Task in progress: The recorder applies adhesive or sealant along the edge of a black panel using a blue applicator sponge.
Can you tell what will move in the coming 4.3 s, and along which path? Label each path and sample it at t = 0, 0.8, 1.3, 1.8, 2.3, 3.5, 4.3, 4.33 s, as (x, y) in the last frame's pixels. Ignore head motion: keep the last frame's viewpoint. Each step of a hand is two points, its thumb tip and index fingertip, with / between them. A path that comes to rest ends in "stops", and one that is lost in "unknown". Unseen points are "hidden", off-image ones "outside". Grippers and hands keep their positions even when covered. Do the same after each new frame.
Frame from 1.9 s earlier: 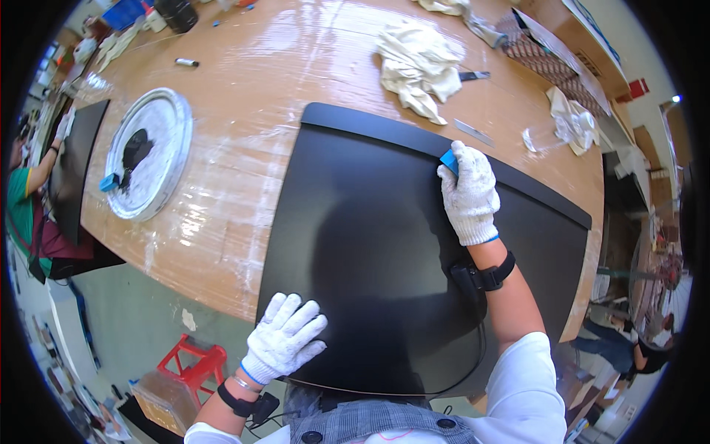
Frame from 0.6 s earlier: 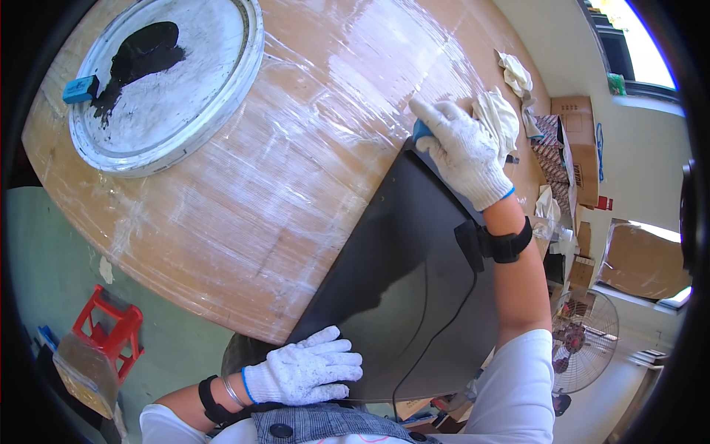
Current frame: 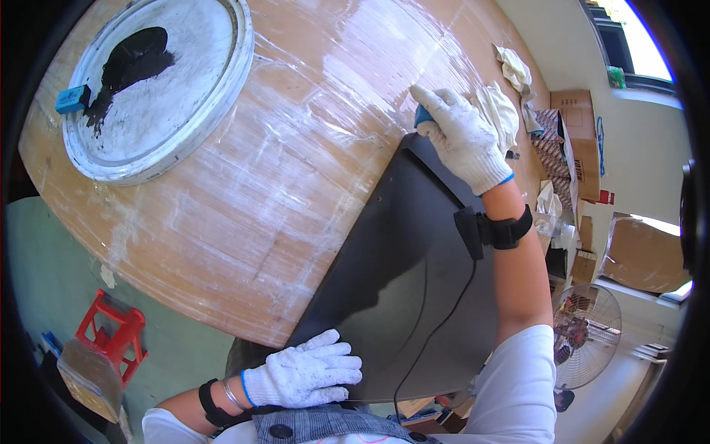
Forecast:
blue applicator sponge: (423, 117) (424, 118) (437, 126) (450, 140) (466, 160) (503, 217) stops
left hand: (344, 395)/(356, 376) (340, 393)/(353, 377) (339, 393)/(351, 378) (339, 392)/(348, 377) (334, 390)/(344, 377) (345, 369)/(351, 350) (369, 343)/(381, 317) (368, 344)/(380, 318)
right hand: (427, 126)/(415, 94) (435, 122)/(424, 95) (439, 132)/(440, 107) (450, 142)/(455, 126) (466, 163)/(473, 147) (503, 221)/(508, 205) stops

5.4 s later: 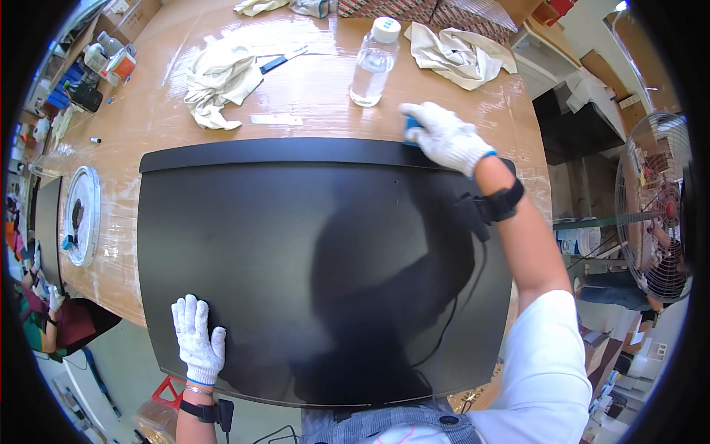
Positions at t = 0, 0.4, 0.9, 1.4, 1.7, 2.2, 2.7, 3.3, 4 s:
blue applicator sponge: (412, 129) (398, 127) (440, 133) (490, 144) (507, 152) (513, 156) (514, 159) (514, 181) (509, 183)
left hand: (220, 329)/(202, 301) (295, 302)/(283, 265) (324, 283)/(321, 258) (315, 280)/(314, 258) (309, 281)/(310, 259) (307, 279)/(309, 258) (309, 278)/(309, 257) (306, 279)/(306, 257) (311, 278)/(311, 258)
right hand: (415, 132)/(405, 111) (404, 134)/(397, 114) (444, 140)/(437, 119) (493, 148)/(488, 128) (508, 154)/(502, 139) (513, 159)/(509, 140) (515, 163)/(515, 143) (515, 185)/(516, 163) (505, 193)/(514, 168)

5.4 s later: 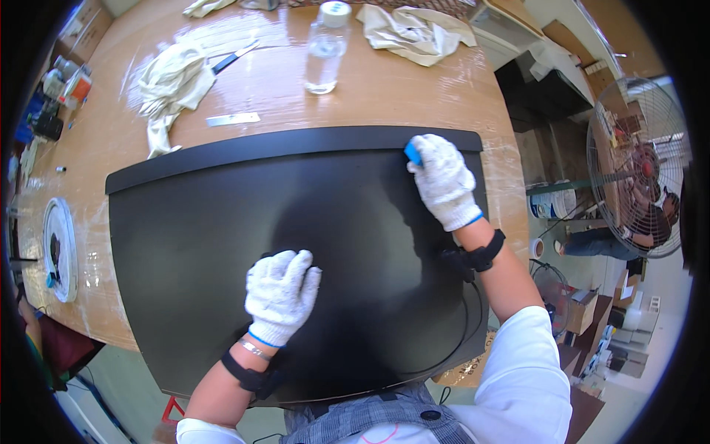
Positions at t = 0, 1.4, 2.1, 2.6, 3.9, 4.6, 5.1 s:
blue applicator sponge: (413, 153) (481, 161) (480, 158) (478, 158) (479, 156) stops
left hand: (309, 273)/(306, 259) (284, 269)/(285, 256) stops
right hand: (414, 164)/(415, 140) (476, 171)/(485, 161) (473, 166)/(485, 162) (472, 167)/(483, 163) (472, 163)/(481, 160) stops

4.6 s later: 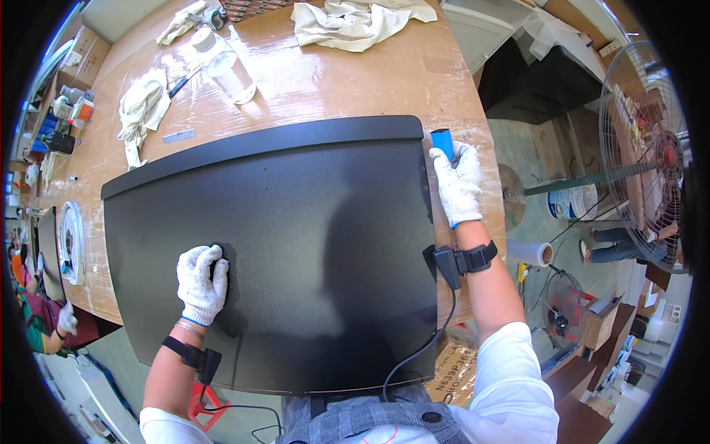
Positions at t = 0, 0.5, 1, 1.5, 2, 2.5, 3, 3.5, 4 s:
blue applicator sponge: (442, 143) (442, 143) (439, 146) (460, 172) (439, 144) (438, 145) (440, 154) (442, 185) (445, 223)
right hand: (433, 153)/(447, 148) (431, 151)/(446, 148) (429, 152)/(445, 148) (467, 174)/(465, 156) (440, 149)/(448, 124) (438, 151)/(440, 124) (440, 160)/(445, 133) (445, 189)/(448, 160) (445, 228)/(451, 199)

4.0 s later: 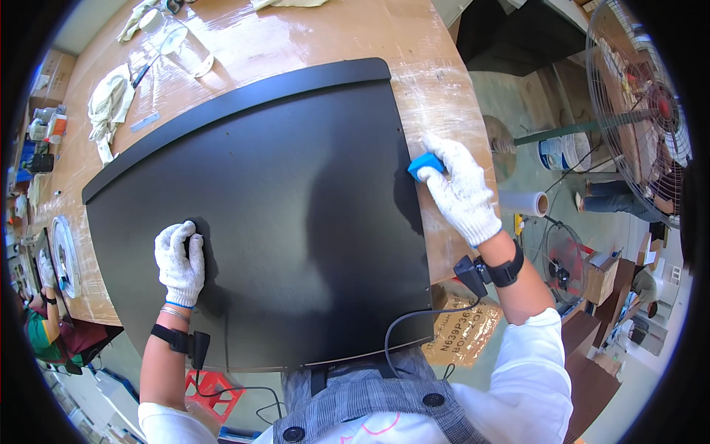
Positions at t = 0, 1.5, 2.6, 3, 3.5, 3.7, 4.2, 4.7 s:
blue applicator sponge: (425, 166) (443, 327) (446, 320) (447, 327) (445, 332) (438, 330) (445, 311) (440, 292)
left hand: (193, 238)/(190, 227) (184, 216)/(179, 203) (232, 307)/(224, 291) stops
right hand: (425, 173)/(428, 140) (444, 330)/(451, 310) (439, 328)/(451, 308) (441, 333)/(451, 314) (439, 340)/(453, 321) (435, 337)/(448, 319) (439, 317)/(457, 294) (435, 297)/(452, 276)

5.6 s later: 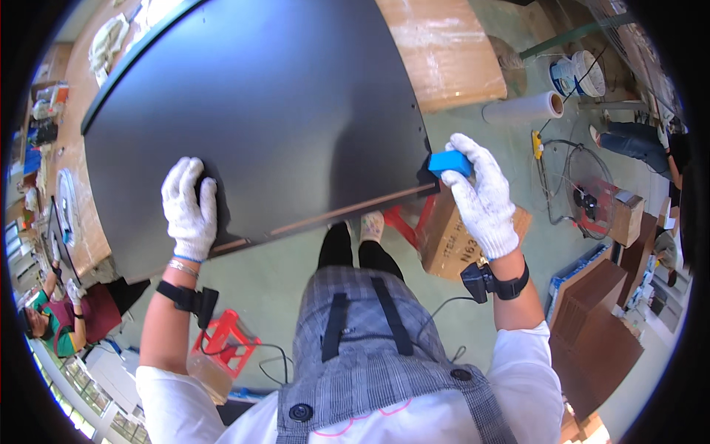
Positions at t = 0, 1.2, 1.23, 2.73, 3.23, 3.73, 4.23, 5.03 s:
blue applicator sponge: (449, 164) (407, 215) (408, 213) (454, 196) (490, 199) (489, 187) (205, 237) (88, 201)
left hand: (205, 183)/(196, 163) (203, 177)/(194, 160) (203, 177)/(195, 160) (206, 179)/(198, 163) (209, 178)/(197, 165) (264, 249)/(255, 232) (203, 333)/(200, 323) (180, 339)/(181, 334)
right hand: (447, 174)/(455, 140) (408, 222)/(421, 206) (403, 222)/(415, 207) (447, 205)/(468, 184) (495, 209)/(505, 183) (505, 195)/(505, 170) (202, 242)/(206, 216) (87, 208)/(94, 194)

